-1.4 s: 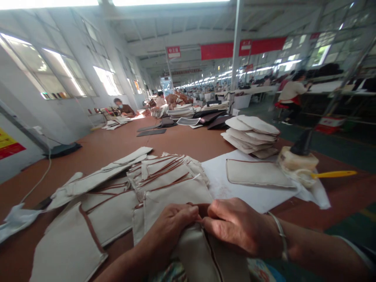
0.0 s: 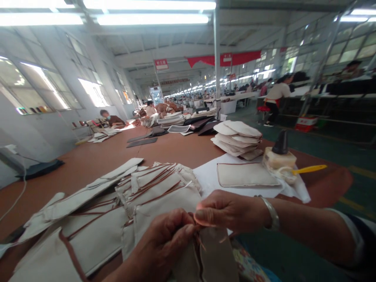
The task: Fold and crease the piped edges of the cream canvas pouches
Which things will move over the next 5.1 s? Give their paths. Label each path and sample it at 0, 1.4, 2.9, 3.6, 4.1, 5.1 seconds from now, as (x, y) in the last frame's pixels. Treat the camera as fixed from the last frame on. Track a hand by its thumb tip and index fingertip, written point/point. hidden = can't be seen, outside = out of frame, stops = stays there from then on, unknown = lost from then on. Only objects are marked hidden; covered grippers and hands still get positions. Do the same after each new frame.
cream canvas pouch with brown trim: (207, 257) (209, 256) (218, 261) (179, 268) (198, 252) (213, 260)
left hand: (197, 227)/(193, 243) (186, 228)/(188, 236) (209, 226)/(196, 245) (206, 219)/(194, 233) (185, 248)/(185, 237) (210, 234)/(205, 244)
right hand: (197, 219)/(214, 231) (190, 225)/(201, 233) (211, 236)/(212, 237) (197, 248)/(184, 211) (215, 222)/(210, 212) (206, 229)/(211, 227)

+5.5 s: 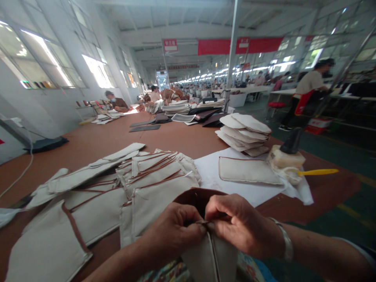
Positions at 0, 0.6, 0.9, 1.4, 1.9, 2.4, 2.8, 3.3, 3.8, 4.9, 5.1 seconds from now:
cream canvas pouch with brown trim: (210, 255) (210, 258) (211, 263) (214, 244) (181, 155) (209, 137) stops
cream canvas pouch with brown trim: (157, 201) (157, 201) (157, 201) (157, 201) (157, 201) (157, 201) (164, 189) (141, 214) hidden hidden hidden
left hand: (206, 231)/(201, 238) (209, 235)/(202, 243) (209, 237)/(200, 246) (209, 215)/(196, 231) (162, 146)/(158, 136) (171, 183)/(173, 179) (184, 182)/(181, 176) (189, 181)/(186, 182) (184, 205)/(187, 211) (182, 206)/(184, 212) (189, 211)/(192, 216)
right hand: (210, 226)/(212, 227) (219, 214)/(214, 224) (211, 235)/(222, 239) (213, 205)/(211, 206) (200, 131)/(199, 134) (206, 158)/(206, 159) (192, 183)/(193, 182) (197, 188)/(199, 188) (202, 194)/(196, 186) (191, 209)/(194, 207) (199, 208)/(199, 209)

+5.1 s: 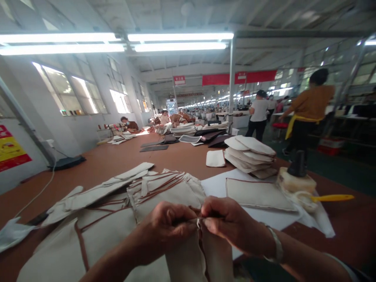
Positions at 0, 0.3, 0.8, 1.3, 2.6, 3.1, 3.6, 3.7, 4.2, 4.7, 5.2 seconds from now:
cream canvas pouch with brown trim: (200, 257) (207, 259) (208, 267) (207, 274) (208, 273) (209, 276) (212, 280) (212, 280) (213, 280) (211, 275) (214, 280)
left hand: (199, 226)/(201, 233) (201, 229)/(201, 239) (208, 238)/(203, 247) (211, 249)/(202, 253) (200, 243)/(207, 250) (201, 243)/(206, 254) (205, 242)/(202, 256) (206, 243)/(204, 256) (201, 241)/(202, 254) (204, 236)/(204, 250) (206, 253)/(207, 259)
right hand: (207, 225)/(208, 226) (209, 218)/(210, 227) (210, 233)/(212, 236) (207, 238)/(214, 244) (216, 242)/(214, 242) (216, 244)/(215, 244) (219, 242)/(212, 241) (217, 240)/(211, 241) (216, 243)/(215, 241) (213, 242)/(210, 238) (212, 243)/(214, 247)

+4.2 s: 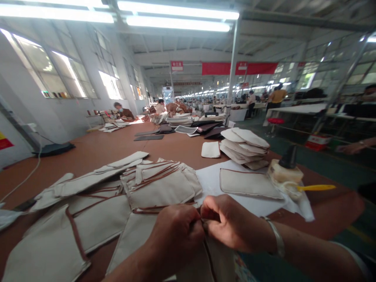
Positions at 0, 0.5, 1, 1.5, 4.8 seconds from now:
cream canvas pouch with brown trim: (208, 260) (206, 255) (209, 260) (212, 266) (199, 217)
left hand: (195, 225)/(196, 236) (199, 221)/(198, 233) (200, 235)/(201, 241) (209, 238)/(206, 244) (186, 222)/(185, 215)
right hand: (210, 226)/(210, 225) (208, 225)/(205, 222) (207, 226)/(208, 230) (223, 233)/(215, 236) (208, 209)/(204, 205)

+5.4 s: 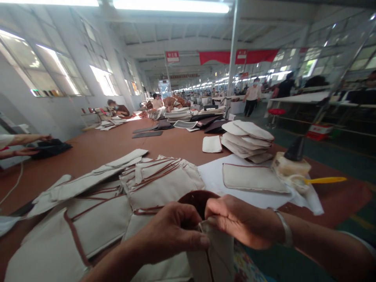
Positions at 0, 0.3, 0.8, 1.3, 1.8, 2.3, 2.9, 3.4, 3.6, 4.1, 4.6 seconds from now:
cream canvas pouch with brown trim: (211, 252) (215, 250) (219, 256) (220, 260) (219, 263) (218, 276) outside (225, 268) (218, 232) (216, 163) (215, 146)
cream canvas pouch with brown trim: (144, 227) (144, 227) (144, 227) (144, 227) (144, 227) (144, 227) (144, 227) (144, 227) (144, 227) (144, 227) (164, 238)
left hand: (210, 244)/(200, 237) (206, 235)/(208, 240) (197, 227)/(203, 224) (197, 220)/(198, 229) (206, 235)/(209, 246) (221, 234)/(213, 250) (222, 248)/(210, 268) (217, 240)/(207, 253) (201, 202)/(198, 213) (141, 162)/(132, 150) (196, 213)/(192, 211)
right hand: (208, 221)/(210, 227) (213, 218)/(214, 224) (213, 225)/(211, 224) (211, 229)/(213, 229) (217, 230)/(216, 234) (233, 260)/(220, 252) (226, 250)/(232, 256) (223, 234)/(228, 240) (221, 189)/(206, 177) unknown

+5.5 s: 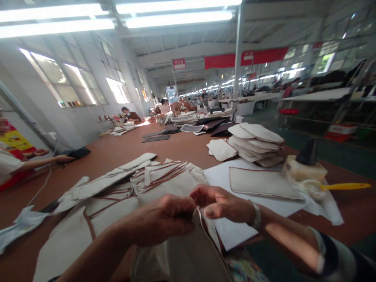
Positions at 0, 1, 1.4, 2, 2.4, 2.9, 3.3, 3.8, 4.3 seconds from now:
cream canvas pouch with brown trim: (179, 255) (191, 266) (194, 273) (199, 275) (202, 275) (189, 262) (210, 249) (210, 265) (211, 258)
left hand: (195, 229)/(195, 232) (193, 232)/(189, 246) (188, 240)/(186, 253) (199, 247)/(190, 260) (189, 239)/(190, 261) (211, 214)/(205, 224) (174, 255)/(176, 247) (203, 248)/(201, 241) (207, 243)/(199, 234)
right hand: (205, 214)/(192, 204) (188, 245)/(193, 231) (202, 235)/(197, 241) (204, 221)/(202, 235) (208, 246)/(219, 251) (196, 209)/(203, 208) unknown

